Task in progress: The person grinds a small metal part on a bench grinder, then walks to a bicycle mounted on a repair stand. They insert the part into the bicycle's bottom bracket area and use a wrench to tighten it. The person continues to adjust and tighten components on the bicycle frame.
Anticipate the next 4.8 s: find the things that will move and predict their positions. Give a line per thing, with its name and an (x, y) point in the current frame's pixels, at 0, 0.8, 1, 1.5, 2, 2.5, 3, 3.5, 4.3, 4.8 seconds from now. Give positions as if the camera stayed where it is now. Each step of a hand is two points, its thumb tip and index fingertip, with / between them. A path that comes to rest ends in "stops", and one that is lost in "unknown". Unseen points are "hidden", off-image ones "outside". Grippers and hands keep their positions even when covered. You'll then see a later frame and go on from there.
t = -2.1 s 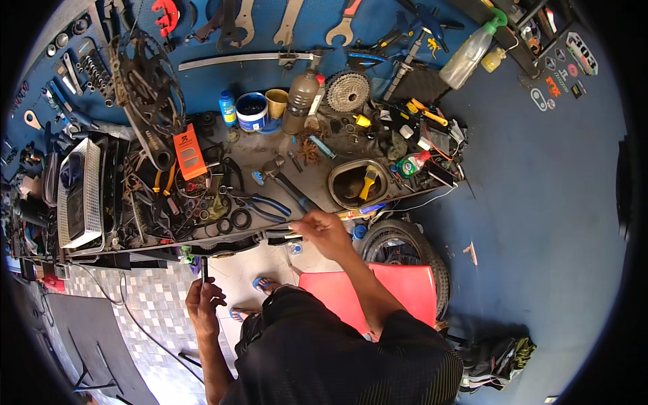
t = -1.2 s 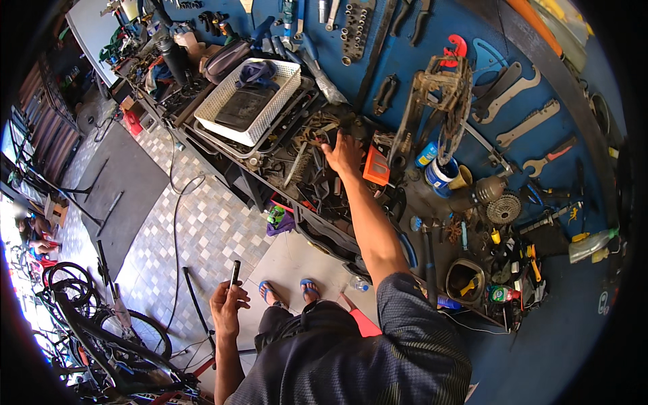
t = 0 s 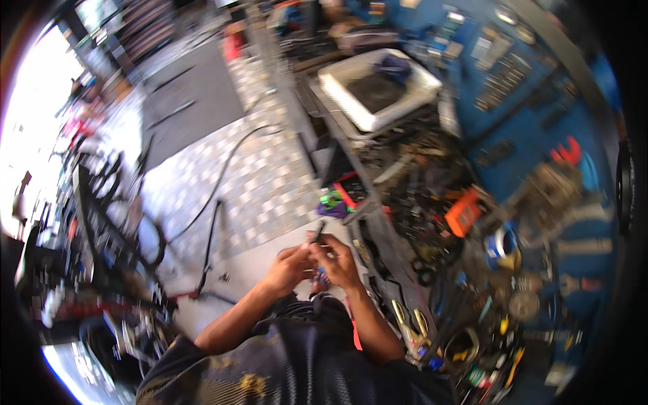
black cylindrical pivot axle: (318, 234) (198, 299) (177, 318) (159, 305) (166, 294) stops
left hand: (304, 246)/(315, 253) (189, 306)/(190, 295) (166, 320)/(165, 310) (154, 307)/(156, 307) (163, 296)/(164, 297) (160, 297)/(162, 301) (161, 298)/(163, 299) (161, 295)/(164, 294) stops
right hand: (314, 245)/(311, 237) (200, 304)/(195, 296) (184, 323)/(173, 312) (196, 299)/(193, 286) (201, 299)/(199, 289) (191, 300)/(190, 288) (175, 314)/(180, 289) (175, 319)/(180, 291) (183, 311)/(185, 293) (181, 310)/(188, 298)

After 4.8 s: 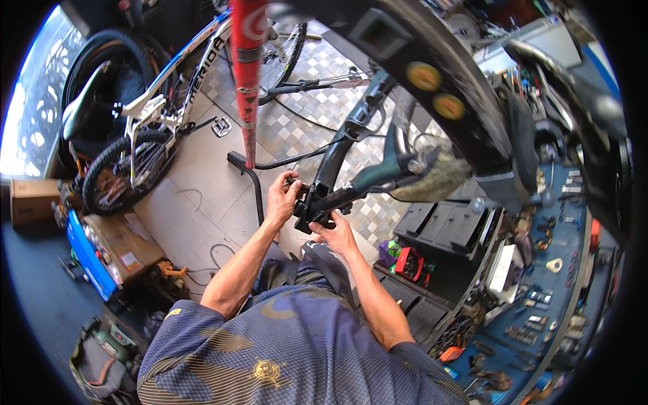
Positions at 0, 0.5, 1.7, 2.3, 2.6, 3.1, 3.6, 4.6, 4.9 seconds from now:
black cylindrical pivot axle: (301, 187) (309, 187) hidden (265, 184) (259, 188) (268, 190) stops
left hand: (300, 180)/(299, 173) (298, 184)/(303, 179) (287, 183)/(283, 188) (266, 183)/(266, 181) (254, 180)/(259, 179) (265, 186)/(267, 184) (284, 198)/(274, 191) (279, 192)/(278, 193) (277, 194)/(278, 194)
right hand: (310, 224)/(317, 216) (347, 216)/(338, 216) (355, 221)/(351, 214) (338, 246)/(331, 239) (332, 241)/(325, 231) (313, 225)/(323, 199) (310, 213)/(319, 204) (311, 208)/(317, 203) (313, 205)/(317, 205)

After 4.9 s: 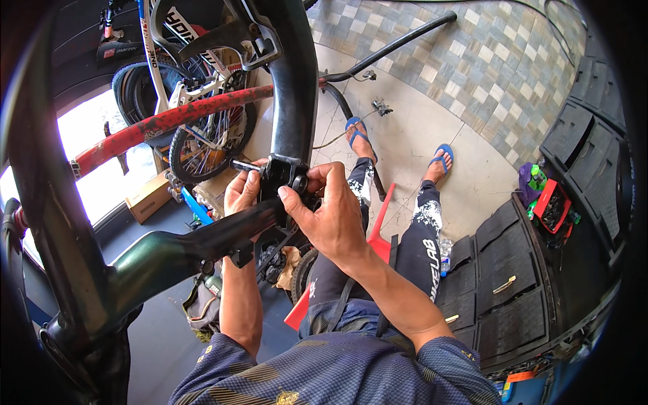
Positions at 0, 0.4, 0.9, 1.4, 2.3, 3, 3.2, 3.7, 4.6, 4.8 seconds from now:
left hand: (253, 172)/(267, 163) (254, 171)/(269, 164) (253, 169)/(269, 163) (254, 170)/(270, 163) (240, 170)/(269, 162) (200, 96)/(277, 89) (205, 96)/(285, 94) (209, 101)/(293, 95) (207, 111)/(298, 113) (218, 114)/(308, 122)

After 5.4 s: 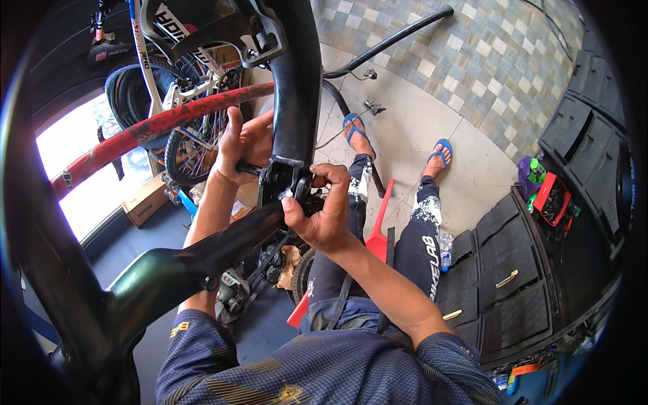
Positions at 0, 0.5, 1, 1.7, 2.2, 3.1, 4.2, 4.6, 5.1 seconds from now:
flat orange package: (526, 368) (526, 368) (526, 368) (526, 368) (528, 372) (510, 381) (508, 389) (508, 397) (508, 397)
left hand: (225, 106)/(295, 108) (263, 198)/(280, 205) (394, 155)/(388, 149) (520, 343)/(528, 341) (529, 350)/(538, 355) (564, 337)/(561, 342) (539, 345)/(541, 348) (556, 345)/(556, 350) (543, 358)/(545, 362)
right hand: (282, 203)/(314, 165) (409, 245)/(430, 222) (467, 285)/(478, 280) (489, 360)/(492, 359) (525, 355)/(525, 364) (504, 362)/(508, 369) (511, 354)/(513, 356) (515, 360)/(518, 361) (519, 353)/(523, 354)

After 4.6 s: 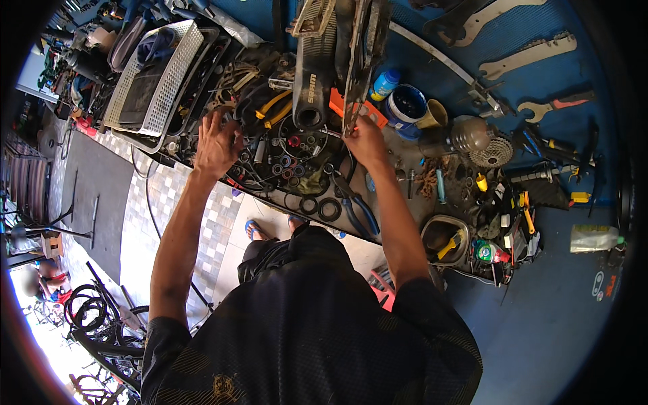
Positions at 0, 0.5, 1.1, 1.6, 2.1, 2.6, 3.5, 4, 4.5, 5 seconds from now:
dark greasy rag: (252, 103) (252, 103) (252, 103) (252, 103) (260, 87) (242, 100) (240, 112) (233, 112) (230, 121) (233, 117)
small black bolt cap: hidden hidden (293, 158) (226, 149) (222, 137) (234, 125) (237, 137) hidden hidden hidden
left hand: (236, 137)/(237, 129) (242, 154)/(240, 145) (294, 170)/(290, 156) (229, 156)/(225, 148) (223, 144)/(216, 137) (248, 131)/(239, 122) (231, 124)/(240, 126) (223, 119)/(235, 124) (233, 142)/(233, 123) (251, 134)/(246, 121)
right hand: (344, 129)/(347, 118) (336, 128)/(337, 115) (318, 147)/(316, 140) (268, 110)/(267, 101) (259, 74)/(256, 77) (234, 119)/(245, 118) (235, 124)/(239, 114) (232, 129)/(236, 123) (253, 122)/(243, 103) (259, 135)/(236, 98)

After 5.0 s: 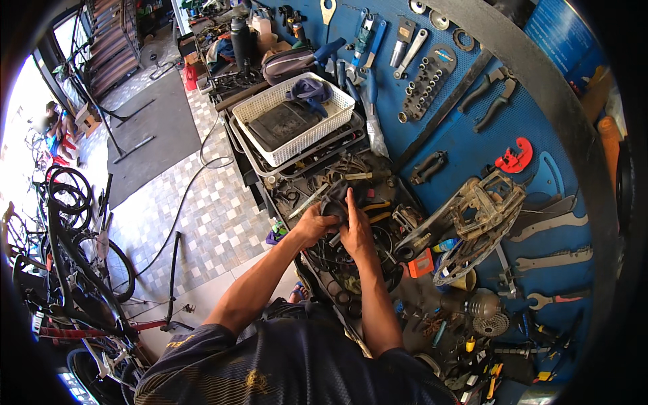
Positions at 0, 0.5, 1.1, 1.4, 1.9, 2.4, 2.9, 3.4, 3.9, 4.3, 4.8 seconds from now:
dark greasy rag: (337, 200) (345, 200) (322, 211) stops
small black bolt cap: hidden hidden (267, 254) (177, 314) (145, 339) (127, 325) hidden hidden hidden hidden hidden
left hand: (338, 220)/(339, 207) (344, 220)/(345, 210) (226, 264)/(230, 266) (174, 315)/(176, 317) (147, 341)/(150, 342) (133, 341)/(136, 339) (123, 354)/(127, 353) (123, 351)/(127, 350) (122, 341)/(125, 340) (126, 335)/(128, 334) (129, 339)/(130, 338)
right hand: (344, 226)/(350, 190) (349, 221)/(352, 211) (274, 256)/(266, 250) (178, 314)/(169, 311) (149, 343)/(142, 337) (129, 327)/(127, 323) (132, 330)/(131, 328) (130, 325)/(130, 325) (130, 326)/(132, 324) (129, 326)/(127, 322) (130, 329)/(126, 322)

